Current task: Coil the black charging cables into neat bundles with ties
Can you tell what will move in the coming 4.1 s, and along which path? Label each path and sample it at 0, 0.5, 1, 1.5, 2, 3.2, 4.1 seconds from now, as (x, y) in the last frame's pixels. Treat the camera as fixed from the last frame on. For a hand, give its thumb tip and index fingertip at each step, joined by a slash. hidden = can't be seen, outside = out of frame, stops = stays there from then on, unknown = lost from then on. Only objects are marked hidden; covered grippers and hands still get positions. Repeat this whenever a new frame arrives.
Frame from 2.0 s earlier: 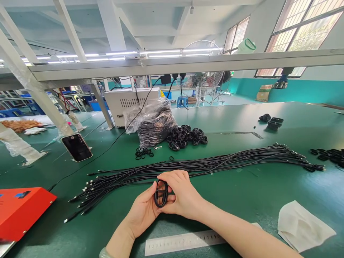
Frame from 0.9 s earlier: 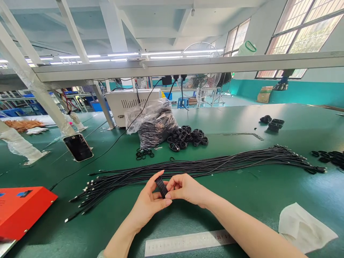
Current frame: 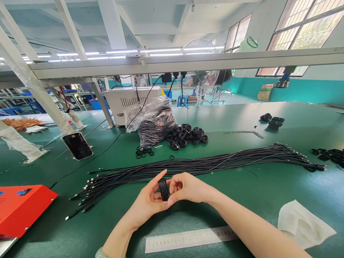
black charging cable: (163, 189) (163, 188) (162, 188) (162, 194) (167, 182) hidden hidden
left hand: (172, 203)/(165, 169) (172, 198)/(168, 175) (171, 197)/(165, 175) (168, 201)/(168, 178) (163, 189)/(166, 173) (156, 175)/(158, 173) (149, 175)/(150, 167)
right hand: (166, 206)/(172, 192) (166, 191)/(169, 191) (170, 183)/(171, 186) (163, 218)/(153, 181) (168, 197)/(163, 166) (188, 166)/(187, 165) (186, 172)/(189, 172)

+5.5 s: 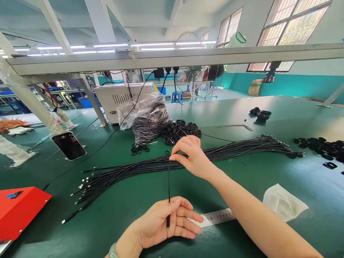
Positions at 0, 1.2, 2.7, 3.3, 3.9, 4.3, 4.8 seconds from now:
black charging cable: (170, 161) (168, 188) (152, 204) (149, 199) (149, 210) (142, 191) (146, 195)
left hand: (180, 196)/(192, 206) (161, 195)/(168, 173) (164, 198)/(173, 186) (157, 182)/(165, 176) (155, 181)/(172, 178) (149, 179)/(153, 164) (154, 181)/(163, 172)
right hand: (171, 155)/(175, 156) (161, 195)/(154, 198) (158, 184)/(155, 189) (161, 207)/(165, 207) (159, 186)/(155, 190) (159, 207)/(163, 212) (164, 215)/(172, 215)

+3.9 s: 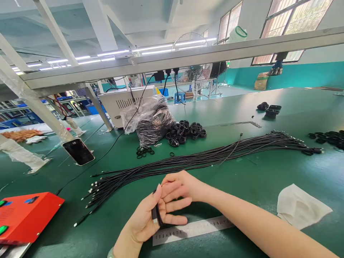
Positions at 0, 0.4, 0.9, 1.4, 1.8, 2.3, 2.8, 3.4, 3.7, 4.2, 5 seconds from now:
black charging cable: (156, 213) (149, 194) (152, 198) (160, 217) (145, 194) (156, 198) (148, 203) (144, 188) (155, 203) (156, 198) (155, 191)
left hand: (161, 183)/(178, 180) (155, 182)/(158, 166) (160, 183)/(168, 174) (164, 187)/(185, 203) (147, 176)/(155, 162) (160, 180)/(165, 174) (151, 179)/(163, 169) (146, 173)/(151, 163) (161, 183)/(172, 192) (158, 180)/(166, 173) (167, 190)/(173, 183)
right hand: (165, 188)/(161, 193) (166, 210)/(170, 214) (172, 218)/(180, 218) (167, 184)/(167, 185) (168, 201)/(172, 206) (171, 199)/(174, 202) (172, 174)/(173, 177) (178, 200)/(177, 207) (164, 180)/(166, 187) (165, 205)/(157, 198) (157, 210)/(155, 202)

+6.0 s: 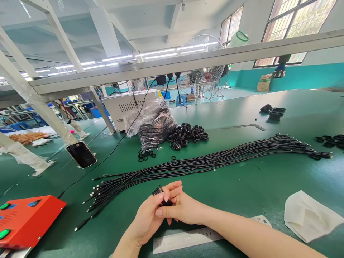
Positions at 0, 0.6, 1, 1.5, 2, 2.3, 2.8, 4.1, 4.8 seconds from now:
black charging cable: (163, 196) (166, 194) (165, 195) (168, 189) (165, 193) (162, 196) (167, 199) stops
left hand: (164, 190)/(170, 200) (163, 188)/(175, 179) (161, 193)/(173, 184) (164, 185)/(171, 180) (162, 184)/(167, 183) (159, 181)/(164, 183) (167, 184)/(169, 184) (171, 201)/(175, 193) (168, 204)/(172, 195)
right hand: (156, 213)/(164, 206) (158, 201)/(171, 214) (159, 202)/(166, 211) (163, 191)/(165, 193) (161, 200)/(163, 192) (168, 191)/(167, 197) (168, 187)/(170, 198) (174, 196)/(167, 192) (169, 202)/(177, 209)

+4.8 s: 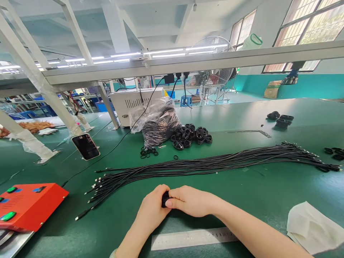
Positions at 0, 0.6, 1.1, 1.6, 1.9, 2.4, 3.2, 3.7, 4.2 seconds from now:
black charging cable: (166, 199) (170, 199) (159, 183) (156, 183) (155, 182) (156, 186) (162, 191) (157, 186) (158, 187)
small black ring tie: (176, 158) (176, 158) (175, 158) (175, 158) (169, 165) (169, 179) (165, 193) (161, 191) (161, 194)
left hand: (166, 202)/(171, 194) (171, 196)/(173, 197) (170, 179)/(168, 183) (167, 176)/(167, 179) (166, 175)/(167, 175) (169, 179)/(168, 182) (166, 191)/(165, 174) (168, 187)/(163, 172) (169, 185)/(164, 177)
right hand: (168, 200)/(175, 208) (166, 200)/(171, 201) (172, 152)/(174, 150) (173, 152)/(174, 152) (169, 160)/(173, 165) (168, 173)/(175, 178) (168, 204)/(166, 183) (168, 189)/(169, 189) (167, 194)/(168, 196)

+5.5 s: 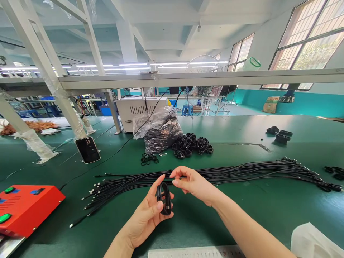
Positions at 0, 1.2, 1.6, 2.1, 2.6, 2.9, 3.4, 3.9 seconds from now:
left hand: (164, 200)/(164, 178) (175, 209)/(170, 184) (172, 203)/(166, 182) (169, 200)/(167, 184) (166, 201)/(167, 185) (160, 199)/(165, 186) (167, 196)/(160, 175) (167, 198)/(162, 178)
right hand: (171, 184)/(170, 179) (166, 191)/(174, 198) (164, 191)/(167, 189) (161, 221)/(154, 186) (164, 225)/(154, 182) (160, 223)/(157, 179) (164, 210)/(160, 177) (163, 217)/(159, 177)

